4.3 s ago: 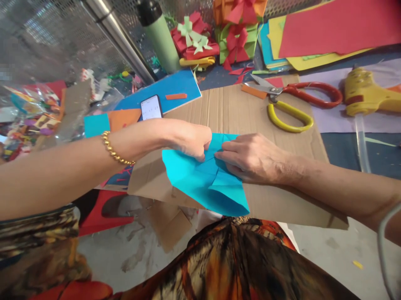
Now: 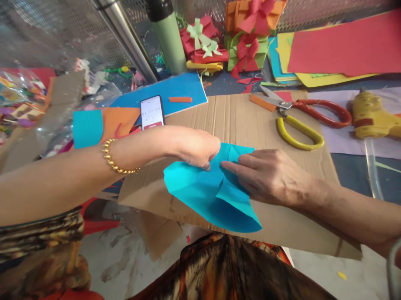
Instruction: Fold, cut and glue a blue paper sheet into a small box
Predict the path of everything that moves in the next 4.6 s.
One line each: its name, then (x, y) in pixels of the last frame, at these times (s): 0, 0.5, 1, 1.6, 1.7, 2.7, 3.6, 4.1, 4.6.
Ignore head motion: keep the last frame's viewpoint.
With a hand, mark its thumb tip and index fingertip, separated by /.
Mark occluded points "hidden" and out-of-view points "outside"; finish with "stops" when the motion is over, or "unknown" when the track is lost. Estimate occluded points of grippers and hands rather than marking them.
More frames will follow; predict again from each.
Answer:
turquoise-blue folded paper box: (214, 187) (218, 196) (217, 199) (217, 202) (217, 201) (214, 199) (216, 189) (216, 201) (234, 209)
left hand: (204, 167)/(195, 170) (204, 165)/(194, 170) (203, 164)/(195, 169) (202, 166)/(195, 170) (202, 167)/(194, 170) (204, 168)/(193, 172) (205, 166)/(192, 169) (208, 169)/(202, 165) (215, 179)/(211, 167)
right hand: (234, 173)/(233, 174) (234, 175)/(234, 177) (234, 181)/(225, 172) (231, 175)/(230, 176) (230, 175)/(230, 176) (239, 166)/(230, 165) (234, 175)/(235, 177) (242, 162)/(233, 158) (245, 194)/(236, 201)

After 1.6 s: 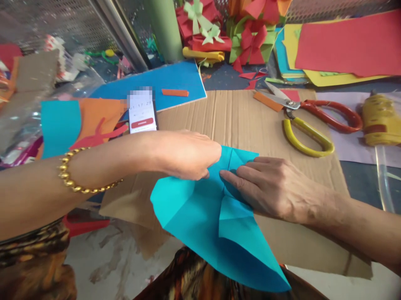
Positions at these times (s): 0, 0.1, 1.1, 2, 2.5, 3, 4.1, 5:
turquoise-blue folded paper box: (216, 214) (216, 213) (214, 212) (215, 198) (215, 214) (236, 222) (263, 237) (253, 228)
left hand: (200, 172)/(191, 175) (200, 173)/(190, 175) (202, 174)/(189, 179) (204, 172)/(188, 176) (206, 175)/(199, 170) (215, 187)/(209, 173) (229, 174)/(231, 178) (238, 168)/(232, 170)
right hand: (233, 184)/(231, 184) (233, 184)/(231, 183) (244, 175)/(233, 173) (237, 184)/(236, 184) (247, 170)/(236, 165) (250, 208)/(239, 214) (252, 183)/(273, 198) (252, 180)/(258, 187)

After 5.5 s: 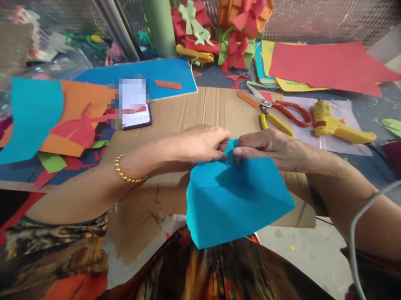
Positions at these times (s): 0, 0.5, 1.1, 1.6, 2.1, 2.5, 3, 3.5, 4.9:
turquoise-blue folded paper box: (235, 196) (232, 191) (230, 191) (228, 192) (228, 191) (232, 189) (224, 171) (239, 179) (237, 183)
left hand: (221, 156)/(220, 155) (226, 146)/(219, 156) (227, 156)/(218, 154) (224, 148)/(217, 155) (221, 157)/(220, 157) (222, 158)/(217, 157) (221, 159)/(210, 146) (223, 162)/(211, 138) (211, 166)/(217, 144)
right hand: (233, 155)/(250, 165) (234, 153)/(254, 161) (231, 152)/(249, 164) (232, 153)/(249, 163) (233, 152)/(254, 161) (236, 154)/(258, 161) (226, 150)/(247, 161) (229, 161)/(235, 138) (228, 162)/(215, 147)

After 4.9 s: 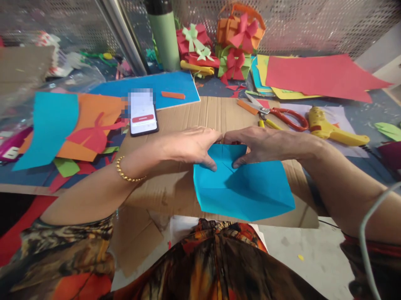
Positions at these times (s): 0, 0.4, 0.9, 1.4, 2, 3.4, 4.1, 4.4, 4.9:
turquoise-blue folded paper box: (241, 185) (240, 191) (240, 191) (242, 200) (238, 194) (237, 193) (237, 190) (236, 187) (227, 187)
left hand: (215, 169)/(220, 148) (214, 170)/(218, 155) (214, 169)/(215, 159) (210, 168)/(211, 164) (208, 166)/(214, 167) (201, 162)/(217, 173) (213, 165)/(216, 164) (211, 167)/(214, 165) (209, 170)/(210, 166)
right hand: (231, 165)/(218, 151) (232, 163)/(229, 158) (233, 164)/(239, 157) (242, 175)/(231, 168) (234, 172)/(232, 173) (235, 173)/(227, 175) (233, 172)/(227, 174) (234, 172)/(227, 174) (236, 168)/(229, 164)

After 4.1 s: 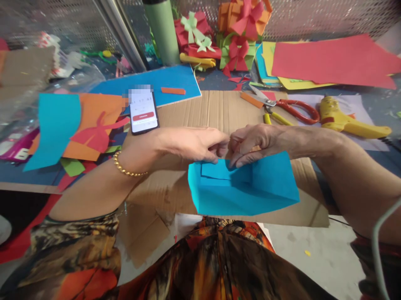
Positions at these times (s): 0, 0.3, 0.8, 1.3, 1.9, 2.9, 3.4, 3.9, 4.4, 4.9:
turquoise-blue folded paper box: (241, 187) (239, 185) (231, 185) (224, 188) (226, 196) (227, 211) (221, 204) (227, 192) (241, 195) (247, 198)
left hand: (215, 162)/(219, 161) (214, 165)/(216, 162) (211, 168)/(213, 163) (210, 165)/(233, 168) (213, 166)/(229, 172) (209, 170)/(205, 168) (216, 161)/(212, 159) (224, 158)/(218, 154) (242, 144)/(215, 157) (222, 153)/(202, 157)
right hand: (236, 170)/(230, 172) (237, 170)/(230, 171) (239, 166)/(232, 161) (240, 164)/(240, 161) (245, 164)/(240, 175) (244, 157)/(232, 167) (235, 158)/(242, 167) (238, 155)/(244, 157) (243, 153)/(251, 162) (239, 154)/(256, 163)

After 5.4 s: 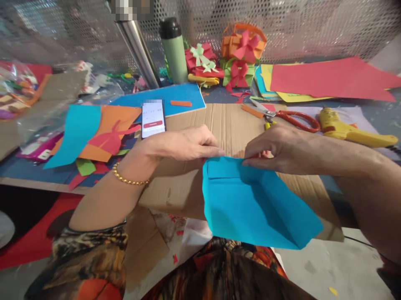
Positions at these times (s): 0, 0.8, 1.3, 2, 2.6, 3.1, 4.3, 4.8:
turquoise-blue folded paper box: (253, 203) (258, 198) (248, 198) (251, 205) (253, 207) (251, 206) (256, 229) (235, 224)
left hand: (228, 155)/(199, 157) (208, 155)/(215, 152) (220, 169)/(207, 170) (217, 179)/(203, 172) (210, 187)/(219, 178) (207, 181)/(200, 179) unknown
right hand: (245, 162)/(257, 169) (242, 163)/(252, 167) (240, 163)/(248, 168) (239, 168)/(247, 173) (239, 175)/(248, 181) (238, 173)/(253, 178) stops

